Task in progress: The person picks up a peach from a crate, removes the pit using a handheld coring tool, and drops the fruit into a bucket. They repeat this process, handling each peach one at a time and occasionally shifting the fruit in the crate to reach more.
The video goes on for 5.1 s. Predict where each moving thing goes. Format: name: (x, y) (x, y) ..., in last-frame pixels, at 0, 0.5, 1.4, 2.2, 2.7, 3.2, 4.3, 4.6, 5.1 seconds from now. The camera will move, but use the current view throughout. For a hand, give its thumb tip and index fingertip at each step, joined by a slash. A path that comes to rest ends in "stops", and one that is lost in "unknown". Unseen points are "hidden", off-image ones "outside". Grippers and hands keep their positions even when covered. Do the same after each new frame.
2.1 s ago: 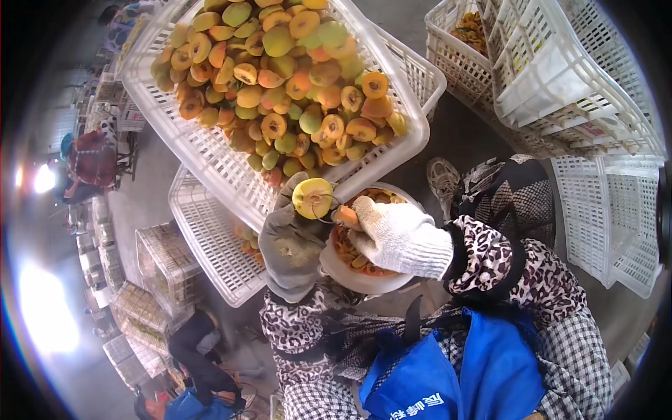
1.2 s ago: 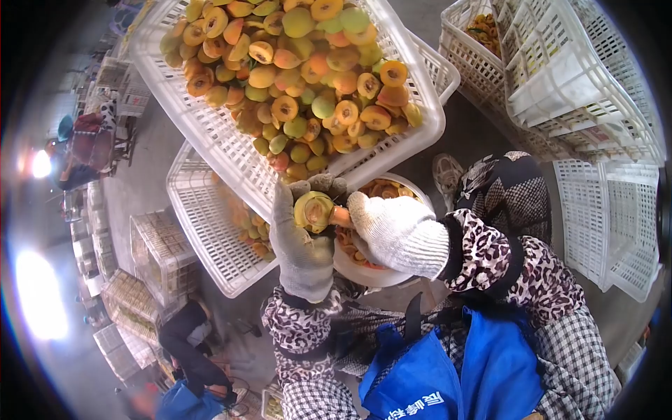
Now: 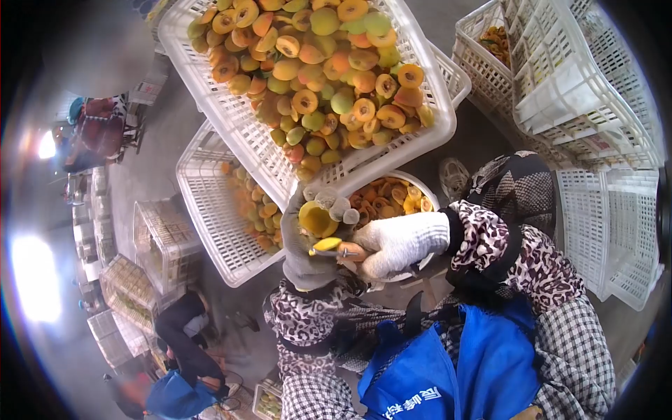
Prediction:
coring tool with wooden handle: (346, 251) (427, 204) (343, 206) (333, 222) (349, 220) (388, 231) (388, 181) (353, 192) (330, 206)
pale yellow peach half: hidden hidden (293, 197) (312, 217) (332, 203) hidden hidden hidden hidden
orange peach half: hidden hidden hidden hidden hidden hidden (314, 154) (326, 172) (306, 200)
left hand: (303, 190)/(312, 200) (301, 133)/(294, 123) (268, 185)/(291, 166) (288, 190)/(302, 175) (300, 162)/(328, 189) (235, 192)/(251, 198) (311, 153)/(307, 139) (304, 170)/(313, 150) (269, 185)/(304, 172)
right hand: (368, 273)/(369, 271) (444, 214)/(443, 205) (352, 227)/(360, 207) (341, 231)/(343, 230) (354, 214)/(349, 234) (397, 248)/(405, 239) (394, 203)/(399, 191) (361, 217)/(361, 192) (335, 228)/(349, 216)

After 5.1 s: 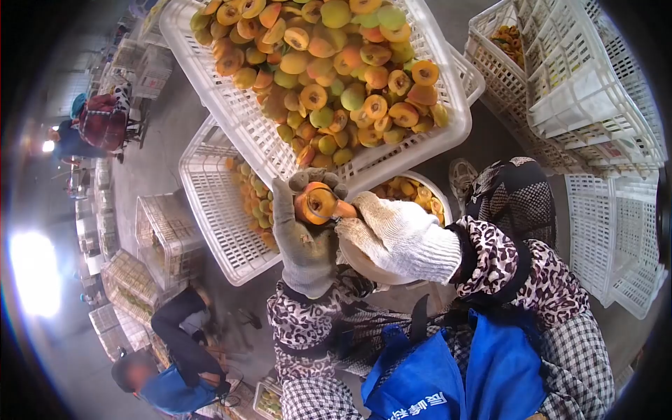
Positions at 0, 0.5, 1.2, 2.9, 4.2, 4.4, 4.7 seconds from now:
coring tool with wooden handle: (341, 209) (348, 222) (361, 214) (396, 185) (359, 209) (360, 206) (355, 216)
orange peach half: (316, 203) (330, 210) (345, 197) hidden hidden hidden hidden
yellow peach half with leaf: hidden hidden hidden (327, 143) (336, 195) (340, 196) (340, 206)
left hand: (277, 186)/(314, 172) (337, 188)/(337, 186) (309, 167)/(347, 172) (329, 141)/(332, 126) (288, 175)/(337, 166) (285, 171)/(339, 165) (304, 167)/(348, 178)
right hand: (347, 233)/(362, 220) (355, 244)/(365, 234) (365, 240)/(372, 225) (407, 222)/(402, 195) (362, 233)/(363, 229) (375, 235)/(364, 220) (361, 225)/(372, 251)

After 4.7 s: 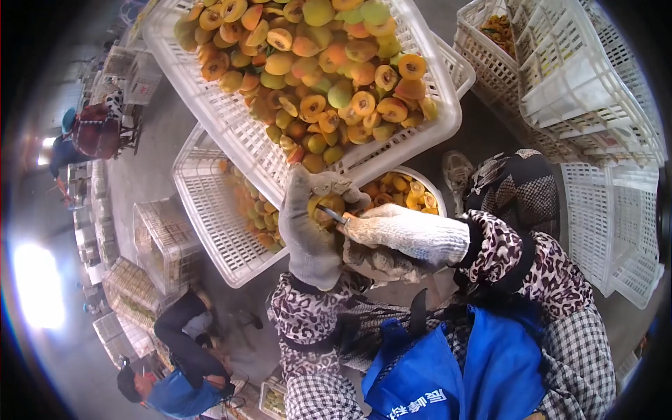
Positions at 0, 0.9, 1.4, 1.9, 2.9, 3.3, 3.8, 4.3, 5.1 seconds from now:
coring tool with wooden handle: (341, 218) (405, 218) (419, 93) outside outside (212, 40) (247, 147) (260, 137) (426, 209)
white plastic crate of peach halves: (307, 71) (307, 71) (294, 58) (302, 54) (288, 55) (310, 62) (294, 56) (293, 63) (297, 62)
yellow peach half with leaf: (327, 208) (239, 222) hidden hidden hidden hidden hidden hidden hidden
left hand: (289, 171)/(333, 180) (257, 210)/(245, 211) (396, 167)/(378, 136) (400, 165)/(396, 134) (397, 149)/(402, 118) (406, 157)/(415, 133) (366, 159)/(375, 148) (369, 177)/(376, 162) (294, 165)/(286, 146)
right hand: (348, 226)/(360, 252) (414, 226)/(424, 218) (413, 115)/(414, 102) outside (160, 15)/outside (206, 53)/(214, 31) (258, 143)/(248, 127) (265, 155)/(255, 140) (430, 246)/(416, 215)

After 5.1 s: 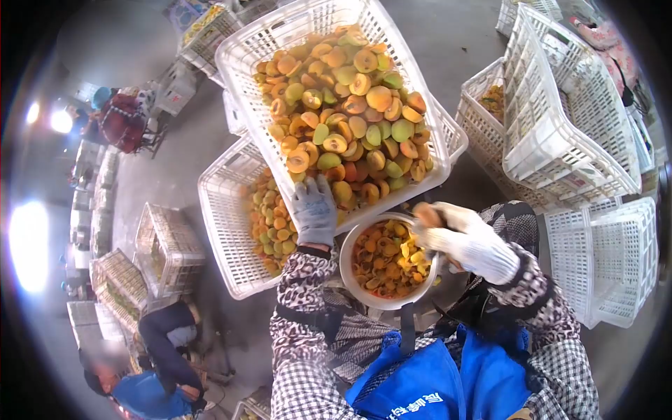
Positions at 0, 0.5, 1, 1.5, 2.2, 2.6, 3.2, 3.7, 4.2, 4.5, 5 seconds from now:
coring tool with wooden handle: (425, 214) (364, 225) (349, 218) (347, 220) (355, 237) (362, 243) (360, 244) (365, 241) (379, 258) (412, 262) (428, 258)
orange peach half: hidden (320, 204) (326, 204) (329, 218) (340, 233) (348, 237) (349, 232) (357, 232) (359, 240) hidden hidden
left hand: (324, 193)/(320, 177) (298, 204)/(313, 184) (306, 214)/(316, 183) (310, 203)/(330, 199) (333, 210)/(349, 215) (352, 222)/(357, 225) (333, 208)/(357, 221) (348, 206)/(361, 220) (349, 212)/(355, 226) (283, 214)/(275, 211) (342, 166)/(335, 154)
right hand: (427, 233)/(418, 222) (370, 237)/(372, 220) (351, 232)/(361, 223) (353, 237)/(363, 222) (362, 251)/(371, 241) (376, 255)/(383, 246) (358, 250)/(363, 251) (363, 247)/(369, 262) (377, 268)/(376, 274) (416, 277)/(424, 267) (434, 268)/(435, 264)

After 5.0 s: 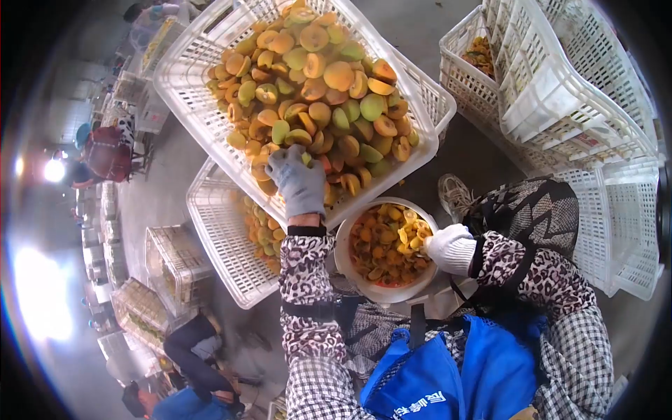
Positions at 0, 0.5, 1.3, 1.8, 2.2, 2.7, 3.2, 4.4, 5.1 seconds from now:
coring tool with wooden handle: (427, 244) (351, 216) (335, 235) (333, 240) (339, 266) (430, 240) (392, 221) (337, 236) (420, 242)
yellow-orange peach half: hidden (312, 201) (315, 224) (319, 229) (308, 247) hidden hidden hidden hidden
orange peach half: (261, 168) (261, 168) (261, 168) (261, 168) (261, 168) (261, 168) (286, 179) (333, 214) (324, 217)
left hand: (311, 161)/(302, 149) (284, 205)/(305, 179) (286, 203)/(317, 204) (292, 205)/(324, 207) (297, 224)/(303, 229) (319, 167)/(297, 162) (281, 179)/(291, 167) (305, 197)/(331, 194) (303, 215)/(321, 198)
right hand: (435, 255)/(437, 249) (359, 236)/(358, 221) (337, 256)/(346, 246) (335, 243)/(351, 263) (345, 278)/(349, 280) (434, 257)/(437, 248) (399, 243)/(405, 227) (344, 245)/(348, 265) (430, 256)/(435, 246)

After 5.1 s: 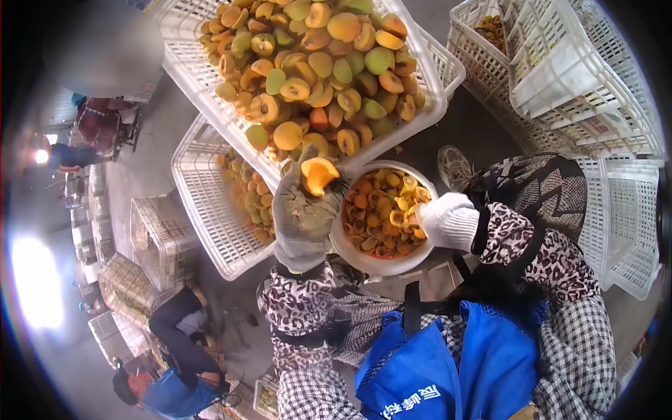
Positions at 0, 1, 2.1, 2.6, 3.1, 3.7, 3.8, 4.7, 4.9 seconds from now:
coring tool with wooden handle: (420, 212) (364, 173) (352, 193) (352, 198) (352, 207) (424, 210) (431, 206) (355, 164) (355, 148)
yellow-orange peach half: (288, 135) (278, 146) (329, 183) (334, 182) (335, 189) (231, 199) hidden hidden hidden
pale yellow peach half: hidden hidden hidden hidden (291, 172) (291, 172) (291, 172) (321, 169) (338, 178)
left hand: (297, 168)/(318, 152) (253, 143)/(291, 120) (334, 169)/(337, 161) (315, 148)/(347, 159) (327, 156)/(345, 165) (251, 183)/(243, 178) (279, 178)/(264, 166) (325, 188)/(307, 146) (349, 208)/(325, 153)
right hand: (431, 227)/(436, 217) (376, 205)/(376, 188) (366, 227)/(364, 209) (354, 226)/(362, 213) (347, 215)/(362, 234) (425, 231)/(431, 222) (445, 214)/(447, 206) (353, 200)/(360, 174) (340, 183)/(342, 169)

